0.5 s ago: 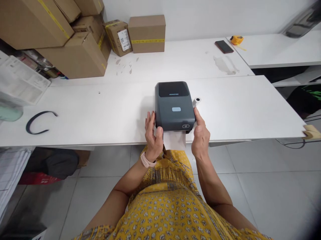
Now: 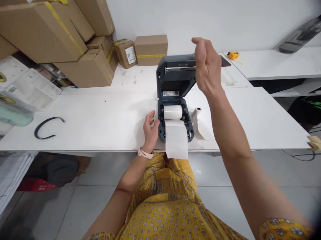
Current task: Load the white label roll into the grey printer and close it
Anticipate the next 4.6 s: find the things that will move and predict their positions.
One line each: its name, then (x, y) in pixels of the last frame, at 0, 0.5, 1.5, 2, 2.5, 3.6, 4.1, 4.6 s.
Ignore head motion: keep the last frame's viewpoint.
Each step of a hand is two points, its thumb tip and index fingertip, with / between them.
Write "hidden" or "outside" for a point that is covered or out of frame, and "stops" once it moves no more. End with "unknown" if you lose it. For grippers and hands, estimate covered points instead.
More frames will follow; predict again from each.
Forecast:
grey label printer: (175, 107) (175, 103) (175, 102) stops
large white label roll: (173, 113) (173, 113) (216, 89) (199, 88) (193, 94) stops
small white paper roll: (197, 112) (197, 112) (197, 112) (197, 112) hidden (193, 109) (172, 119) (172, 118)
left hand: (158, 118)/(155, 111) (163, 118)/(159, 103) (165, 117)/(161, 99) (164, 118)/(160, 99) (164, 118)/(158, 100) (164, 117)/(162, 99) (166, 118)/(164, 102) (166, 117)/(161, 100)
right hand: (202, 41)/(188, 45) (196, 31)/(194, 31) (230, 81)/(212, 68) (198, 85)/(201, 76) (189, 92)/(194, 86) (199, 115)/(191, 109) (172, 118)/(169, 115) (174, 117)/(167, 117)

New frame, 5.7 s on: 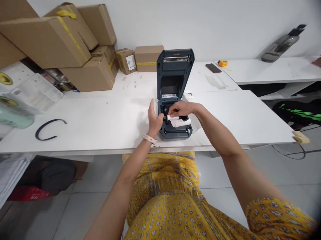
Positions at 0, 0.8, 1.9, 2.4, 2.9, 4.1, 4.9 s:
grey label printer: (174, 100) (174, 100) (176, 111) (176, 112) (175, 111) (176, 111) (174, 103)
left hand: (164, 116)/(157, 100) (178, 136)/(177, 138) (180, 148)/(180, 147) (178, 143)/(171, 131) (166, 142)/(165, 140) (161, 132)/(158, 121) (168, 113)/(162, 101)
right hand: (171, 117)/(170, 117) (170, 117)/(168, 116) (192, 127)/(184, 118) unknown

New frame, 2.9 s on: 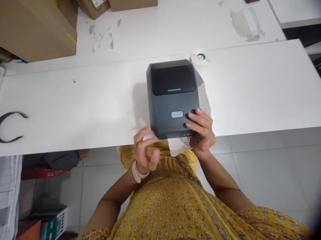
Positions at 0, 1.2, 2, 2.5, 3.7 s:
grey label printer: (174, 99) (174, 102) (171, 81) (173, 77) (171, 76)
small white paper roll: hidden hidden (170, 103) (170, 103) (226, 103)
left hand: (159, 149)/(158, 142) (151, 139)/(146, 120) (163, 98)/(151, 77) (159, 103)/(154, 81) (157, 100)/(145, 81)
right hand: (208, 141)/(183, 124) (193, 131)/(181, 114) unknown

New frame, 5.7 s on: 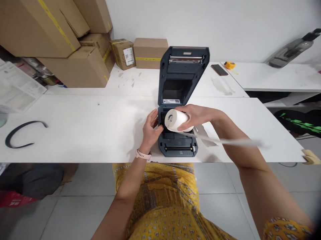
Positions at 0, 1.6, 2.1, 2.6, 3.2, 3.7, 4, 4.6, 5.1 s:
grey label printer: (178, 107) (180, 127) stops
left hand: (167, 125)/(157, 110) (157, 137)/(155, 120) (173, 141)/(159, 126) (173, 144)/(161, 124) (176, 144)/(167, 123) (175, 143)/(166, 124) (173, 144)/(164, 125) (180, 169)/(179, 177) (184, 169)/(178, 179)
right hand: (177, 130)/(174, 120) (205, 139)/(188, 138) (192, 140)/(194, 128) (192, 142)/(183, 134) (192, 142)/(180, 131) (192, 139)/(182, 127) (189, 141)/(187, 127) (197, 144)/(180, 133) (194, 143)/(179, 138)

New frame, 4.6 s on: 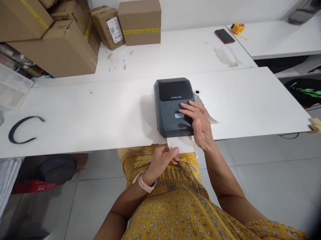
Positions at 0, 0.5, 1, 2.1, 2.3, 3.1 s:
grey label printer: (175, 108) (175, 108) (175, 108) (179, 106) (179, 98) (174, 87)
left hand: (179, 147)/(179, 156) (183, 148)/(178, 157) (161, 132)/(156, 119) (159, 134)/(152, 115) unknown
right hand: (195, 120)/(177, 112) (192, 120)/(177, 117) (188, 125)/(178, 116) (209, 127)/(203, 100) (219, 89)/(215, 51) (205, 26)/outside

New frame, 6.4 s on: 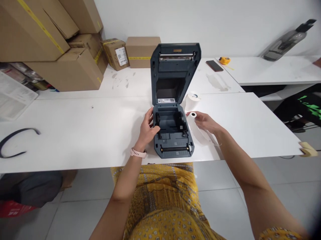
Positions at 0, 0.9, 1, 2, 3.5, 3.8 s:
grey label printer: (173, 110) (172, 107) (172, 107) (169, 110) (174, 128) (173, 127)
small white paper roll: (192, 117) (167, 129) (167, 129) (168, 130) hidden hidden
left hand: (161, 127)/(154, 108) (162, 127)/(157, 109) (163, 127)/(157, 109) (162, 138)/(165, 126) (171, 165)/(174, 167) (173, 165)/(175, 162)
right hand: (190, 124)/(187, 116) (169, 130)/(169, 131) (168, 130)/(169, 131) (188, 54)/(183, 42) (196, 161)/(181, 143) (193, 163)/(178, 146)

